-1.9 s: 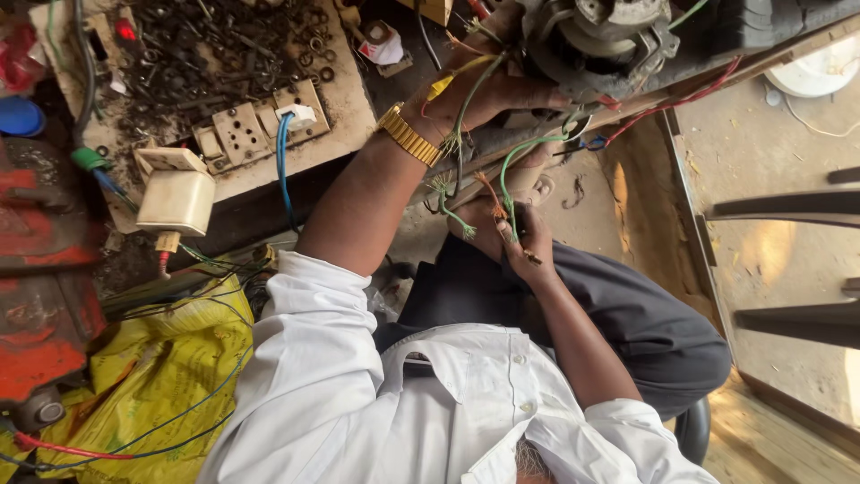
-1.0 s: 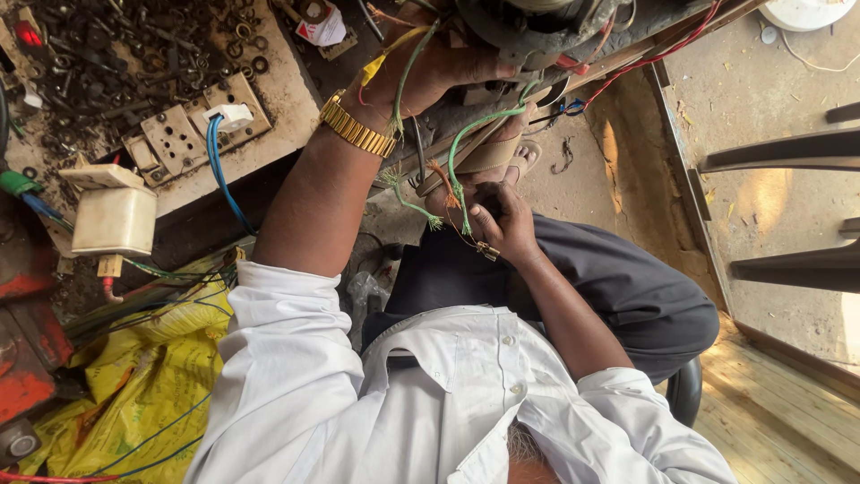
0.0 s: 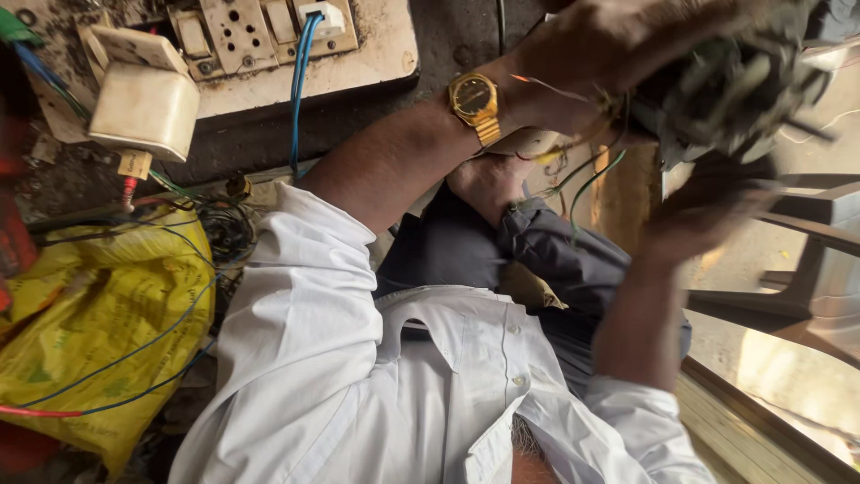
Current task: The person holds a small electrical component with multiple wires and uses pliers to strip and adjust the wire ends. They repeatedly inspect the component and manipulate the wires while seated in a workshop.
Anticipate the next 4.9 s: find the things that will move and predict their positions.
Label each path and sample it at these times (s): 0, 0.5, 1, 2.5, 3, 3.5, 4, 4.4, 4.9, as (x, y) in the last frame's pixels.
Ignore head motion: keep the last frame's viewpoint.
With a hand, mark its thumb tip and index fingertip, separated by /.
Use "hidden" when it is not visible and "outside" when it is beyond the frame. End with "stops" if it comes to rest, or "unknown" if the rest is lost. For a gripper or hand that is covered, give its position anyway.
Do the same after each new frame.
small electric motor with colored wires: (732, 91) (725, 111) (721, 109) outside outside outside outside outside outside
small hammer with dark handle: hidden hidden hidden hidden hidden hidden (651, 215) (564, 128) (727, 40)
left hand: (642, 128)/(714, 1) (678, 116)/(740, 50) (653, 110)/(724, 26) outside outside outside outside outside outside
right hand: (731, 188)/(730, 148) (736, 188)/(824, 107) (683, 174)/(833, 112) (700, 70)/(766, 52) unknown

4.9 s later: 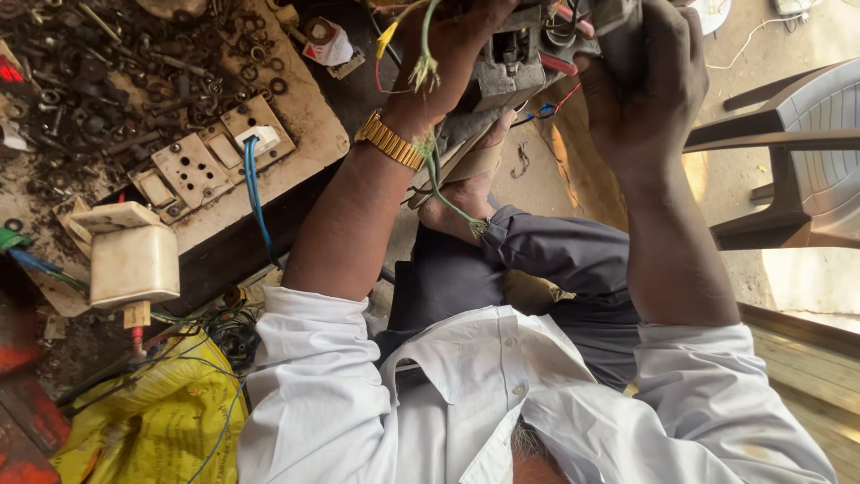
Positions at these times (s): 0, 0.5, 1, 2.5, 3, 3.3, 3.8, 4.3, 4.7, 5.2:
small electric motor with colored wires: (517, 11) (502, 9) (518, 20) (572, 188) (674, 292) (677, 312) (667, 303) (634, 284) (627, 261) (628, 257)
small hammer with dark handle: (621, 34) (629, 54) (589, 106) (652, 345) (766, 421) outside (809, 454) (710, 396) (641, 389) (659, 357)
left hand: (497, 13)/outside (501, 10)/outside (493, 22)/outside (525, 225)/(557, 202) (625, 312)/(664, 297) (657, 320)/(639, 288) (644, 322)/(637, 285) (640, 305)/(628, 266) (623, 286)/(639, 279) (630, 290)/(626, 253)
right hand: (582, 58)/(633, 12) (597, 88)/(629, 43) (578, 141)/(604, 96) (630, 366)/(661, 339) (742, 445)/(796, 405) outside (774, 461)/outside (687, 416)/(744, 404) (629, 399)/(666, 383) (639, 374)/(686, 364)

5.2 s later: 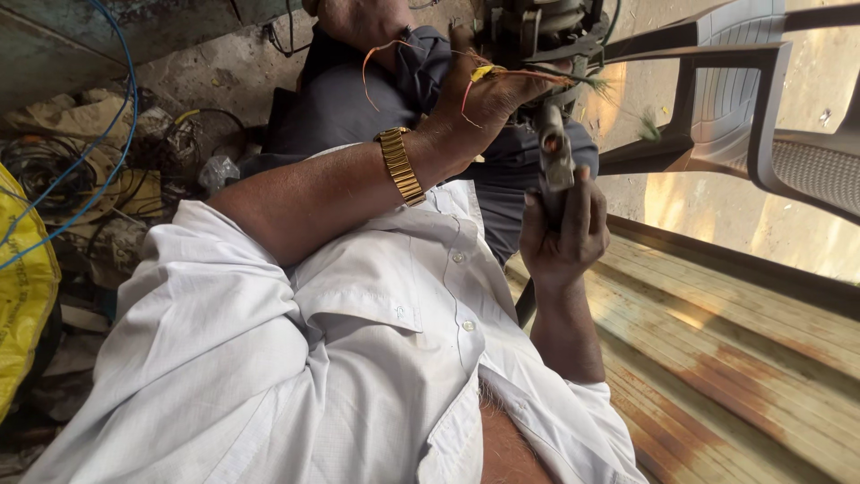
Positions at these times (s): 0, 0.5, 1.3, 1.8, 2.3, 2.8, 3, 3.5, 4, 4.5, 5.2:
small electric motor with colored wires: (544, 38) (540, 46) (503, 73) (481, 55) (518, 84) (504, 89) (503, 88) (500, 93) (490, 93) (482, 85) (491, 72)
small hammer with dark handle: (555, 168) (556, 189) (546, 208) (536, 204) (590, 231) (563, 203) (555, 209) (581, 226) (579, 222) (565, 220) (586, 204)
left hand: (539, 75)/(542, 44) (476, 31)/(533, 26) (479, 86)/(480, 59) (464, 83)/(466, 57) (470, 110)/(488, 96) (479, 81)/(500, 81) (473, 80)/(499, 79) (471, 83)/(497, 86) (456, 85)/(480, 84) (455, 75)/(480, 69) (454, 60)/(488, 46)
right hand: (531, 193)/(582, 169) (533, 212)/(581, 192) (520, 235)/(565, 207) (510, 235)/(551, 207) (562, 262)/(620, 225) (538, 231)/(595, 196) (528, 237)/(579, 203) (561, 246)/(603, 217) (563, 236)/(598, 207) (551, 234)/(580, 201) (563, 215)/(602, 186)

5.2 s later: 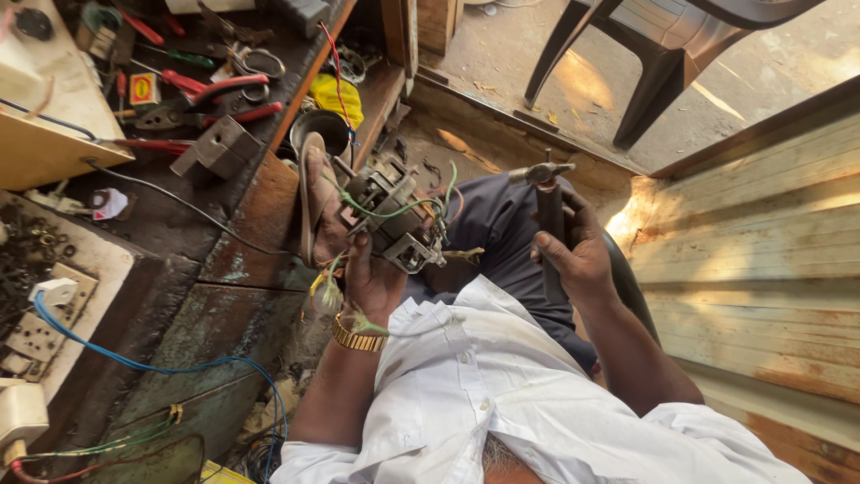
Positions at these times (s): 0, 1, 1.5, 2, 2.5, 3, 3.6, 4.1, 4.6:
small electric motor with colored wires: (394, 215) hidden hidden hidden (403, 199) (395, 192) (402, 192) (400, 189) (346, 172)
small hammer with dark handle: (550, 215) (376, 247) (377, 272) (425, 225) (495, 134) (485, 141) (479, 142) (479, 138) (476, 134)
left hand: (362, 236)/(382, 204) outside unknown
right hand: (537, 240)/(552, 190) (381, 293)/(366, 232) (386, 308)/(364, 254) (416, 243)/(412, 193) (479, 125)/(485, 109) (475, 137)/(478, 117) (467, 137)/(474, 119) (464, 130)/(474, 109) (460, 128)/(473, 100)

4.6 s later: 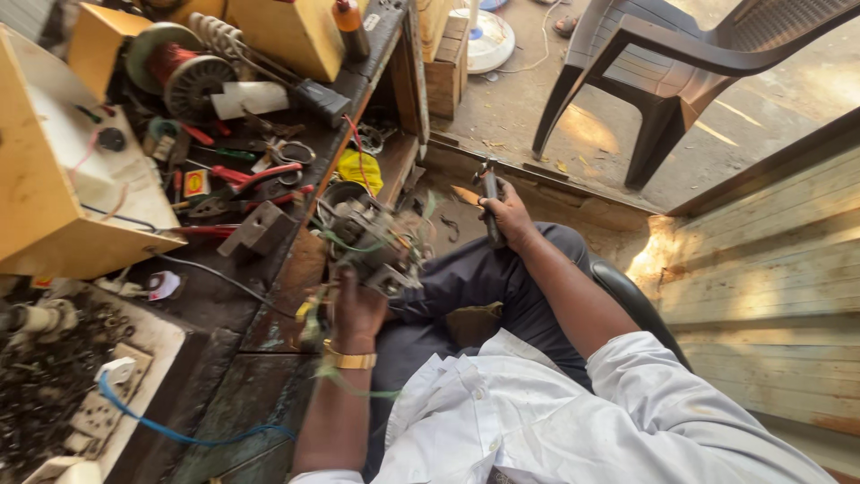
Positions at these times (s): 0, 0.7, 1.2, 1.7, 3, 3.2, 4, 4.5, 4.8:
small electric motor with colored wires: (374, 245) (134, 210) hidden hidden (197, 189) (207, 183) (220, 155) stops
small hammer with dark handle: (490, 198) (482, 199) (491, 189) (485, 189) (482, 194) (484, 193) (265, 71) (227, 91) (229, 104)
left hand: (352, 273)/(362, 247) (137, 243)/(118, 210) (208, 238)/(168, 223) unknown
right hand: (475, 194)/(485, 168) (468, 199)/(475, 172) (486, 201)/(481, 190) (480, 195)/(480, 168) (469, 203)/(478, 169) (473, 202)/(481, 170) (316, 133)/(280, 57) (267, 110)/(206, 51) (271, 123)/(208, 68)

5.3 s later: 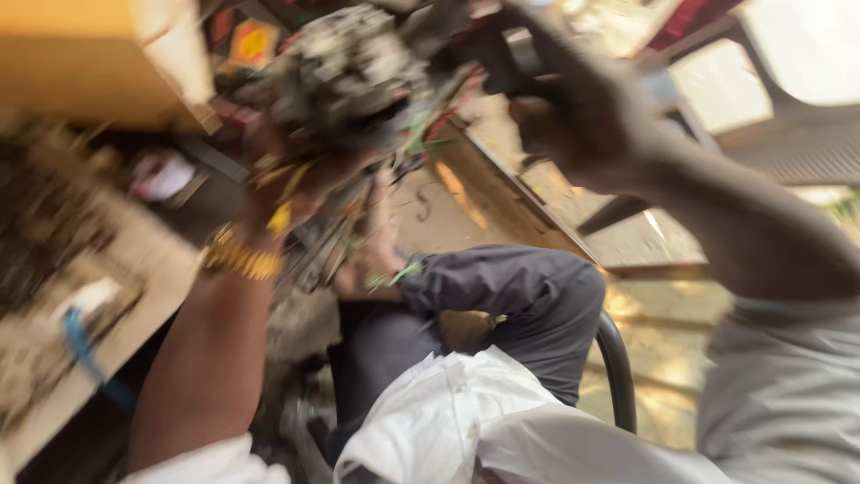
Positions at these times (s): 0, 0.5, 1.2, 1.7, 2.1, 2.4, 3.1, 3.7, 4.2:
small electric motor with colored wires: (347, 78) (339, 85) (337, 84) (325, 87) (324, 83) (338, 87) (427, 70) (354, 101) (355, 104)
small hammer with dark handle: (490, 47) (495, 70) (560, 149) (520, 213) (517, 212) (516, 209) (533, 52) (448, 109) hidden
left hand: (304, 86)/(347, 49) (361, 167)/(314, 75) (358, 160)/(308, 75) (345, 160)/(299, 81) (346, 158)/(297, 82) (364, 161)/(318, 82) (373, 129)/(374, 120) (388, 158)/(323, 76) (383, 164)/(326, 78)
right hand: (516, 107)/(507, 7) (515, 126)/(506, 26) (552, 161)/(570, 113) (510, 211)/(525, 187) (505, 215)/(521, 188) (504, 216)/(523, 187) (532, 122)/(512, 80) (446, 148)/(391, 75) (571, 83)/(568, 60)

